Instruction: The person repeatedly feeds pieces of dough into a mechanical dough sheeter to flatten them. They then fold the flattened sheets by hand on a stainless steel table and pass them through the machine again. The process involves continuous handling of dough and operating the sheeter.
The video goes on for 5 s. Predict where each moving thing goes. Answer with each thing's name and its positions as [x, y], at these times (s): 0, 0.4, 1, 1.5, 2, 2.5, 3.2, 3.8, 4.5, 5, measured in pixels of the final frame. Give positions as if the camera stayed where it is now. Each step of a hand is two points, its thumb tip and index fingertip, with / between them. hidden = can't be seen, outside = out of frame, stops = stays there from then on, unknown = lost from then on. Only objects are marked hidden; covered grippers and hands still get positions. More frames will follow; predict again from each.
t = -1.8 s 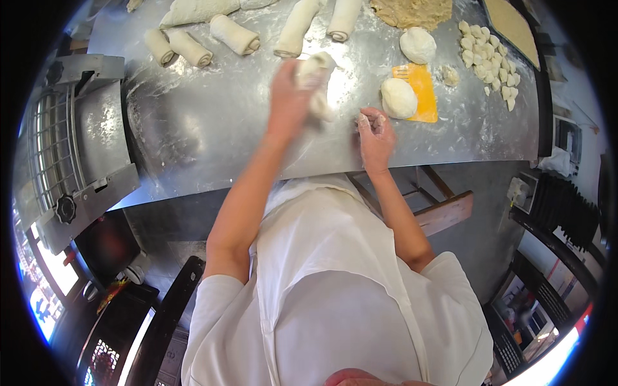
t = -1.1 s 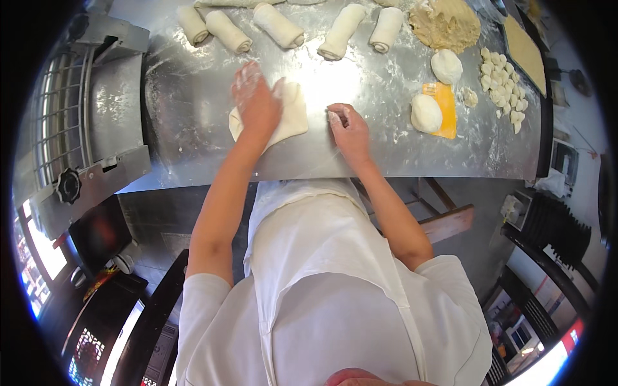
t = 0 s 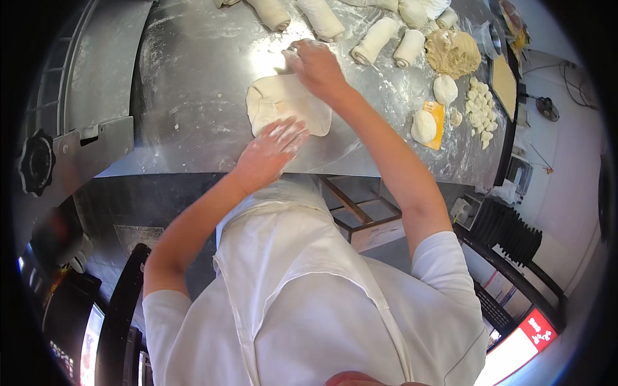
flattened dough sheet with filling: [288, 106] [288, 106] [288, 104] [285, 106] [282, 106] [314, 105] [293, 93] [292, 100] [279, 93] [282, 96]
left hand: [292, 160]/[307, 133] [273, 161]/[287, 142] [238, 135]/[231, 112] [253, 117]/[235, 104] [263, 101]/[245, 96] [305, 100]/[294, 90] [296, 82]/[290, 67] [284, 65]/[281, 59] [279, 134]/[282, 104] [266, 137]/[263, 106]
right hand: [280, 61]/[288, 45] [239, 63]/[250, 33] [252, 108]/[267, 69] [281, 107]/[292, 70] [345, 96]/[352, 79] [411, 1]/outside [434, 8]/[427, 10] [316, 78]/[309, 66] [294, 69]/[296, 53] [263, 53]/[283, 33]

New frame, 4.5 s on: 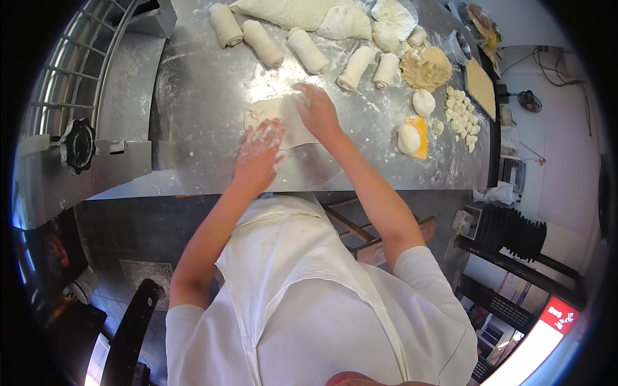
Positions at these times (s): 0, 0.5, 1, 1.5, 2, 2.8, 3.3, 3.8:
flattened dough sheet with filling: [280, 123] [283, 126] [284, 125] [284, 126] [288, 94] hidden hidden [43, 88]
left hand: [282, 159]/[283, 133] [271, 161]/[267, 134] [262, 136]/[243, 127] [266, 123]/[249, 118] [291, 60]/[275, 52] unknown
right hand: [291, 101]/[292, 87] [264, 89]/[279, 71] [274, 133]/[276, 105] [338, 120]/[339, 115] [332, 120]/[333, 117] [337, 118]/[337, 116] [281, 91]/[278, 88] [127, 57]/[117, 70]

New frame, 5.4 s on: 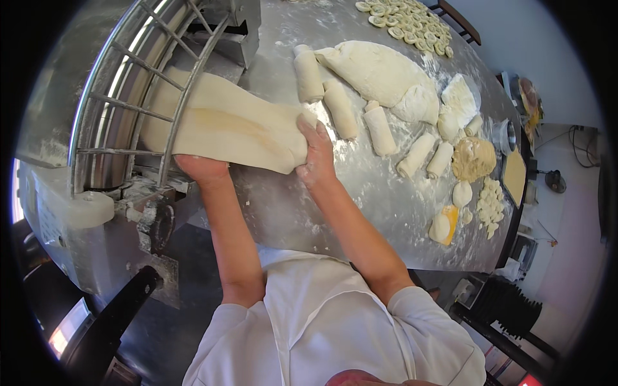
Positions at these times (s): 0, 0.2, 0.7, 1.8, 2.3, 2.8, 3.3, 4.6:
flattened dough sheet with filling: [230, 124] [280, 151] [342, 198] [351, 201] [343, 201] [363, 208] [383, 208] [396, 160]
left hand: [182, 134]/[191, 113] [212, 143]/[230, 123] [299, 179]/[299, 169] [314, 194]/[309, 183] [327, 166]/[295, 160] [361, 195]/[340, 181] [399, 215]/[383, 199] [416, 165]/[406, 156]
right hand: [302, 117]/[300, 112] [347, 148]/[344, 141] [387, 204]/[390, 203] [337, 167]/[330, 162] [401, 203]/[400, 198] [396, 204]/[396, 199] [402, 200]/[402, 194] [402, 212]/[404, 207]

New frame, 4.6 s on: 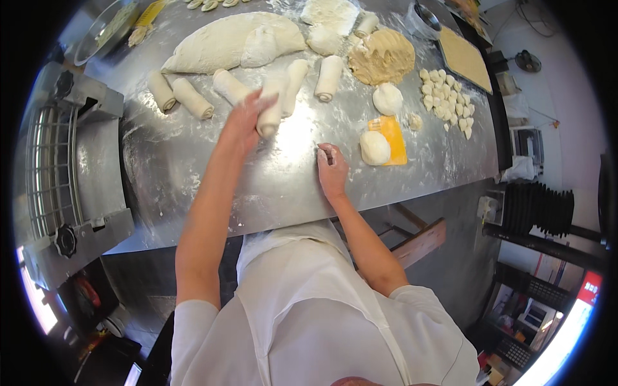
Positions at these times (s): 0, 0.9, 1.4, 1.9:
flattened dough sheet with filling: [271, 106] [262, 84] stops
white dough ball: [323, 40] [321, 41] [273, 97] hidden
left hand: [271, 98]/[271, 96] [324, 52]/[316, 27] [278, 103]/[263, 82] [273, 174]/[266, 141]
right hand: [320, 153]/[319, 147] [296, 178]/[293, 168] [298, 178]/[295, 168] [302, 160]/[302, 155]

